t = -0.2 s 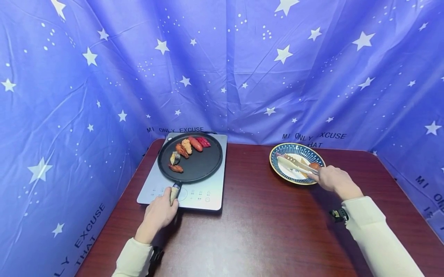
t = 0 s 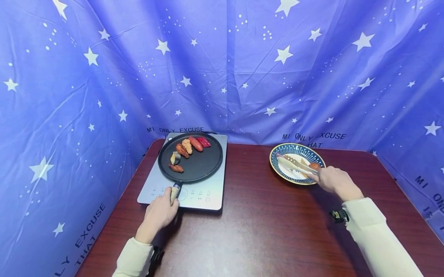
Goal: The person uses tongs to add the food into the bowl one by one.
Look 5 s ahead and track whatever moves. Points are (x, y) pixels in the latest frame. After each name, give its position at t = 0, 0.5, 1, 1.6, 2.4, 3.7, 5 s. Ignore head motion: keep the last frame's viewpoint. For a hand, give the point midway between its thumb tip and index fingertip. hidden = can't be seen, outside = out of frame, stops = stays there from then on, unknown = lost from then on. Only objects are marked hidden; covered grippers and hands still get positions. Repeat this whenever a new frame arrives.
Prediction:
cream-tipped kitchen tongs: (302, 167) (304, 170) (308, 168) (307, 165) (310, 167) (288, 153) (243, 151)
white and pink radish-like food piece: (282, 156) (282, 156) (285, 155) (284, 152) (288, 154) (264, 138) (219, 139)
right hand: (322, 181) (324, 183) (329, 183) (330, 181) (333, 182) (314, 170) (269, 165)

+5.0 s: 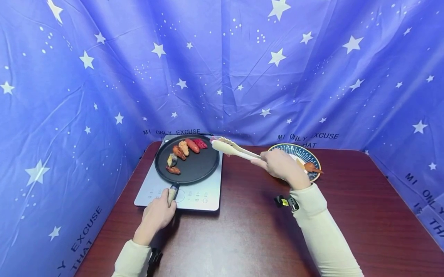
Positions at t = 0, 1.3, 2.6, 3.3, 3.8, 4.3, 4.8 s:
cream-tipped kitchen tongs: (239, 152) (214, 161) (206, 161) (204, 161) (203, 159) stops
white and pink radish-like food piece: (215, 140) (193, 153) (190, 155) (187, 153) stops
right hand: (265, 165) (236, 173) (226, 171) (223, 171) (221, 169) stops

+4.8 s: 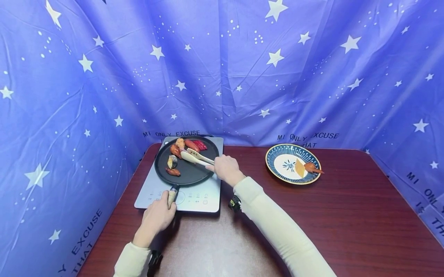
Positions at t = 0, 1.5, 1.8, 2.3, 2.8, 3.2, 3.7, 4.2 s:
cream-tipped kitchen tongs: (200, 159) (217, 156) (233, 157) (258, 156) (278, 159) (291, 162) (306, 167) (311, 173)
right hand: (218, 169) (237, 168) (252, 169) (278, 171) (299, 175) (311, 179) (325, 186) (328, 189)

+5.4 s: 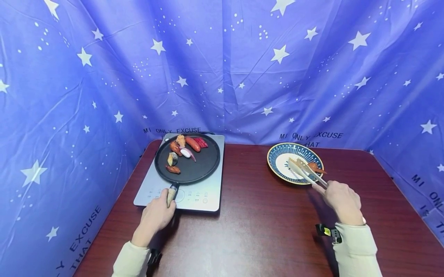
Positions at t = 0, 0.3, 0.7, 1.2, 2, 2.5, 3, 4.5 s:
flat yellow food slice: (296, 167) (294, 166) (295, 167) (289, 165) (281, 161) (282, 162) (283, 159) (286, 156)

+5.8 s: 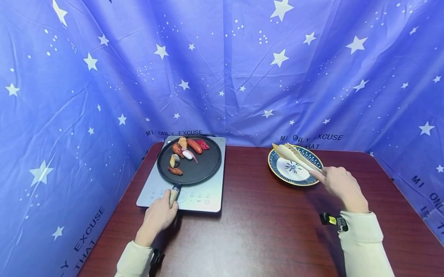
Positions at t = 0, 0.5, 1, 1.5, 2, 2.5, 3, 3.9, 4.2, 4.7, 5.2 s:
cream-tipped kitchen tongs: (302, 161) (286, 155) (261, 152) (235, 160) (219, 169) (214, 171) (209, 170) (204, 167) (207, 163) (227, 163) (260, 164)
flat yellow food slice: (278, 149) (261, 143) (237, 145) (212, 154) (196, 166) (191, 169) (189, 167) stops
right hand: (324, 178) (308, 170) (285, 167) (260, 173) (241, 181) (234, 180) (230, 179) (224, 178) (228, 175) (249, 176) (282, 178)

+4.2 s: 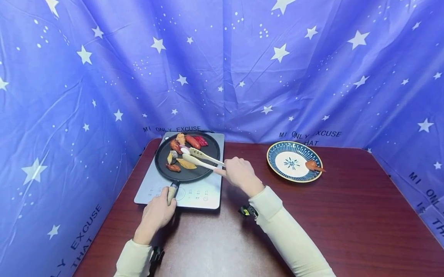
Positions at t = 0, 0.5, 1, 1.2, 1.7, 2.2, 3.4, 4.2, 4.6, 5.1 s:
cream-tipped kitchen tongs: (206, 160) (226, 161) (259, 161) (270, 162) (293, 163) (316, 167) (329, 175) (323, 173) stops
reddish-brown drumstick-shaped food piece: (312, 165) (312, 165) (312, 165) (312, 165) (312, 165) (312, 165) (312, 166) (303, 165) (302, 163) (298, 162)
right hand: (227, 173) (249, 174) (281, 175) (292, 176) (314, 179) (339, 186) (349, 190) (345, 188) (349, 184) (344, 184)

